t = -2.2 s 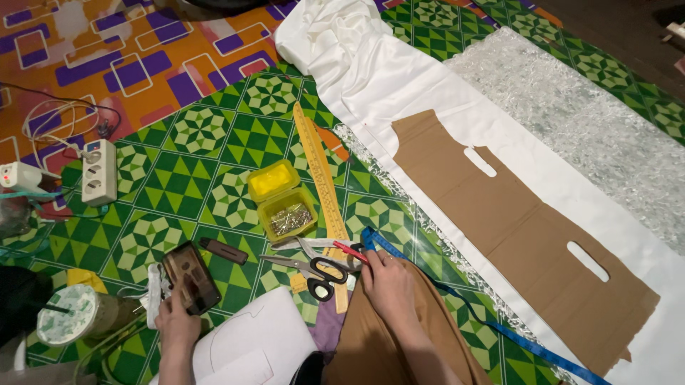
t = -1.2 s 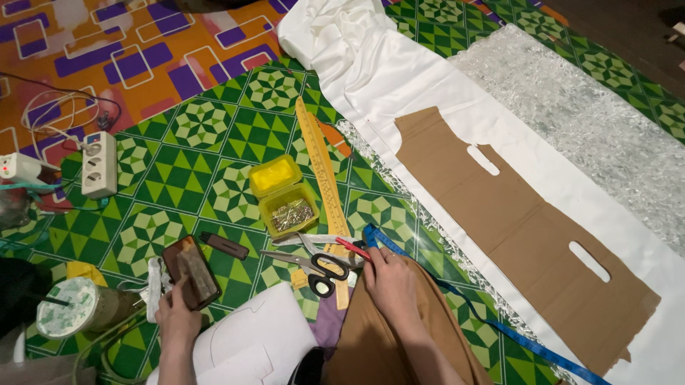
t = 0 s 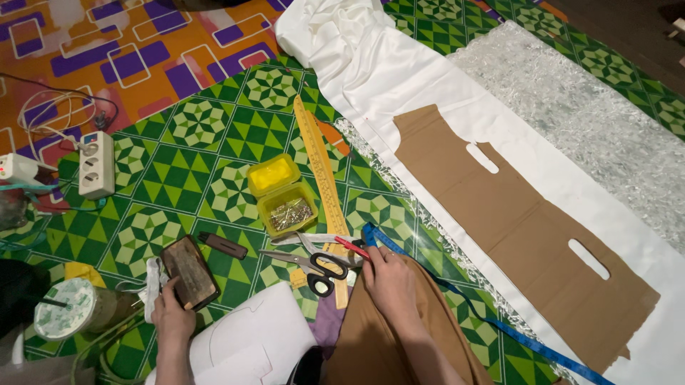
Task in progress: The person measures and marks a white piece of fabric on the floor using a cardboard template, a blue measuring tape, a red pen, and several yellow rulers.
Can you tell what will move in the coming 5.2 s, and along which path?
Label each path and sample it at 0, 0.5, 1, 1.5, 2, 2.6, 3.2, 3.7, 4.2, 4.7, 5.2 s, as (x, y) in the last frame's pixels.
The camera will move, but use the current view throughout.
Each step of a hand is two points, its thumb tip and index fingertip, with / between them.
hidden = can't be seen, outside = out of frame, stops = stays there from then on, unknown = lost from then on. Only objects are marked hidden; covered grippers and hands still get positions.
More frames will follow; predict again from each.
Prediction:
blue measuring tape: (469, 305) (469, 304) (470, 304) (470, 305) (470, 306) (478, 317) (486, 313) outside outside outside outside
red pen: (352, 247) (351, 246) (352, 246) (352, 247) (352, 248) (415, 231) (506, 262) (617, 361) (626, 378) (590, 348) (567, 343)
left hand: (189, 310)/(174, 279) (187, 314)/(176, 282) (188, 311)/(172, 281) (186, 306)/(168, 278) (179, 315)/(169, 277) (383, 245)/(382, 222) (487, 219)/(492, 198) (589, 287)/(601, 251) (621, 330)/(642, 301) (639, 315)/(657, 290) (645, 298)/(666, 277)
right hand: (366, 261)/(369, 253) (366, 260)/(368, 252) (366, 260)/(368, 252) (367, 260)/(369, 252) (366, 262)/(369, 253) (404, 244)/(399, 239) (489, 275)/(485, 267) (584, 362)/(575, 359) (606, 380)/(591, 374) (571, 349)/(564, 344) (549, 343)/(546, 342)

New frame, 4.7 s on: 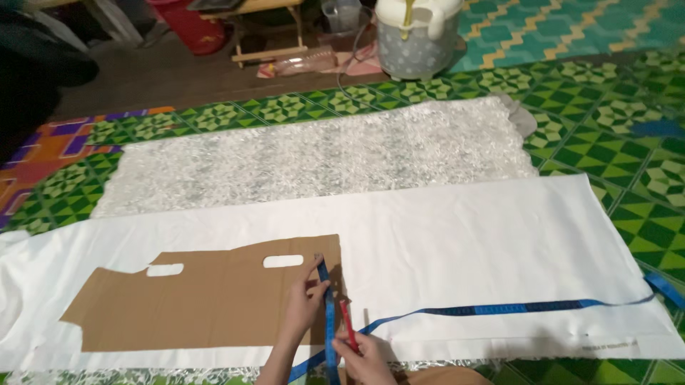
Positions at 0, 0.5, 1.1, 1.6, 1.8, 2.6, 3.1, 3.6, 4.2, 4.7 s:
blue measuring tape: (396, 318) (396, 314) (376, 325) (379, 327) (383, 322) (377, 319) (369, 322) stops
red pen: (348, 324) (348, 329) (340, 347) (338, 336) (348, 317) (327, 306) (326, 289) (328, 284) stops
left hand: (328, 284)/(321, 257) (330, 263)/(325, 239) (297, 313)/(287, 281) (302, 301)/(294, 269) (308, 293)/(300, 263) (309, 292)/(302, 261) (297, 280)/(301, 263) (302, 284)/(300, 260) (304, 284)/(304, 270) (305, 287)/(308, 271)
right hand: (336, 344)/(335, 342) (336, 347)/(338, 346) (329, 364)/(332, 366) (322, 363)/(331, 351) (329, 331)/(335, 325) (316, 316)/(319, 319) (313, 298)/(317, 303) (317, 294)/(322, 302) (322, 292)/(327, 302) (323, 293)/(328, 300)

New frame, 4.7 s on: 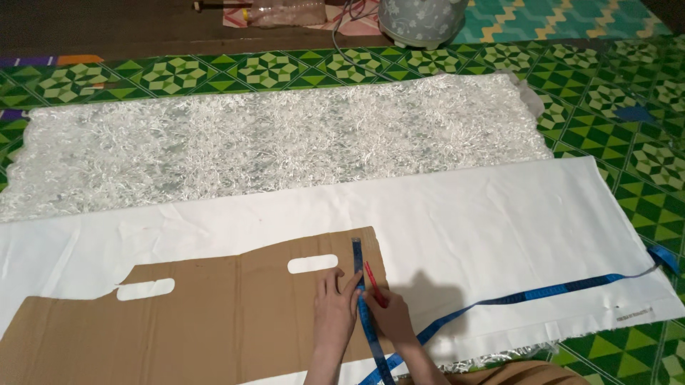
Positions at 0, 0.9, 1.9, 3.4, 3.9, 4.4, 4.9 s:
left hand: (359, 291)/(358, 273) (358, 284)/(356, 262) (359, 266)/(354, 241) (351, 246)/(349, 222) (351, 251)/(347, 224) (349, 260)/(347, 227) (349, 263)/(347, 230)

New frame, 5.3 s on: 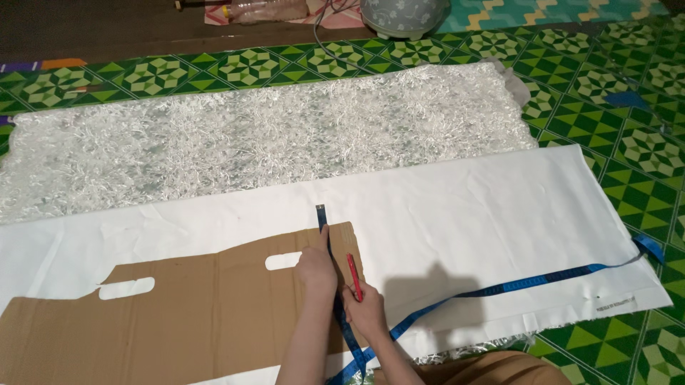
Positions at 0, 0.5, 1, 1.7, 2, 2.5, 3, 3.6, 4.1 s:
blue measuring tape: (411, 319) (411, 318) (384, 346) (391, 336) (389, 335) (358, 374) (366, 370) stops
red pen: (354, 277) (355, 277) (387, 259) (400, 250) (408, 289) (364, 327) (374, 316) (386, 330) (384, 331)
left hand: (318, 264)/(321, 224) (321, 265)/(321, 223) (319, 262)/(321, 225) (320, 258)/(321, 224) (320, 268)/(321, 250) (216, 377)/(211, 358) outside outside outside
right hand: (344, 287)/(347, 300) (344, 286)/(348, 301) (381, 256)/(371, 260) (396, 249)/(388, 237) (401, 288)/(392, 274) (350, 346)/(354, 324) (358, 325)/(365, 318) (371, 338)/(378, 331) (372, 341)/(377, 334)

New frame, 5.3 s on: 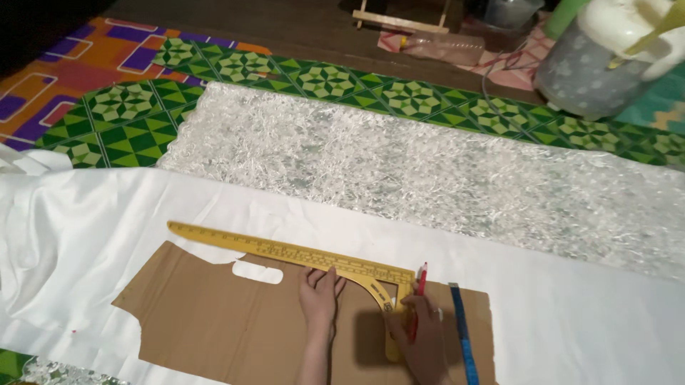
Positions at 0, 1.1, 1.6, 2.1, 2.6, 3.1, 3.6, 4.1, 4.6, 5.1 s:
red pen: (418, 297) (425, 275) (427, 276) (426, 276) (426, 277) (401, 274) (402, 274) (408, 276) stops
yellow L-shaped ruler: (321, 260) (327, 233) (324, 233) (322, 234) (322, 235) (321, 228) (331, 225) (333, 219) stops
left hand: (331, 269)/(319, 261) (327, 261)/(308, 250) (326, 262)/(308, 248) (327, 259)/(309, 246) (328, 260)/(309, 248) (330, 263)/(324, 249) (353, 254)/(314, 231) (354, 250)/(313, 229) stops
right hand: (390, 317)/(407, 299) (409, 280)/(414, 273) (414, 287)/(418, 279) (412, 287)/(415, 279) (410, 287)/(415, 280) (381, 290)/(393, 273) (384, 286)/(394, 275) (395, 286)/(399, 274) (400, 282)/(400, 274) (398, 281)/(401, 272)

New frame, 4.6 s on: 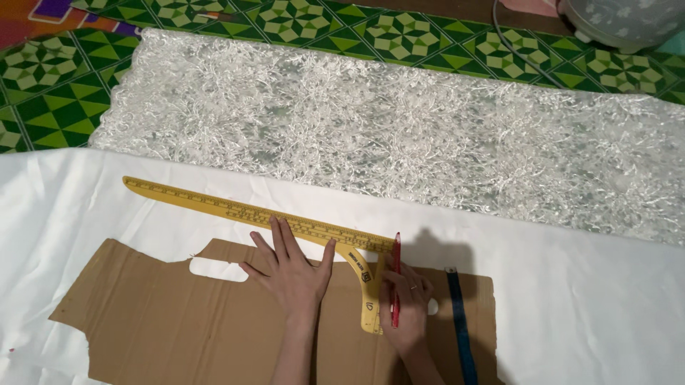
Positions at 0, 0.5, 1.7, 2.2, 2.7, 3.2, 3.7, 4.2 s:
red pen: (397, 278) (398, 276) (393, 217) (363, 201) (294, 194) (386, 210) (312, 192) (308, 197)
right hand: (386, 284)/(385, 275) (383, 283)/(386, 273) (379, 217)/(378, 219) (351, 209)/(359, 216) (295, 206)/(299, 200) (370, 214)/(368, 214) (305, 202)/(313, 202) (296, 204)/(297, 209)

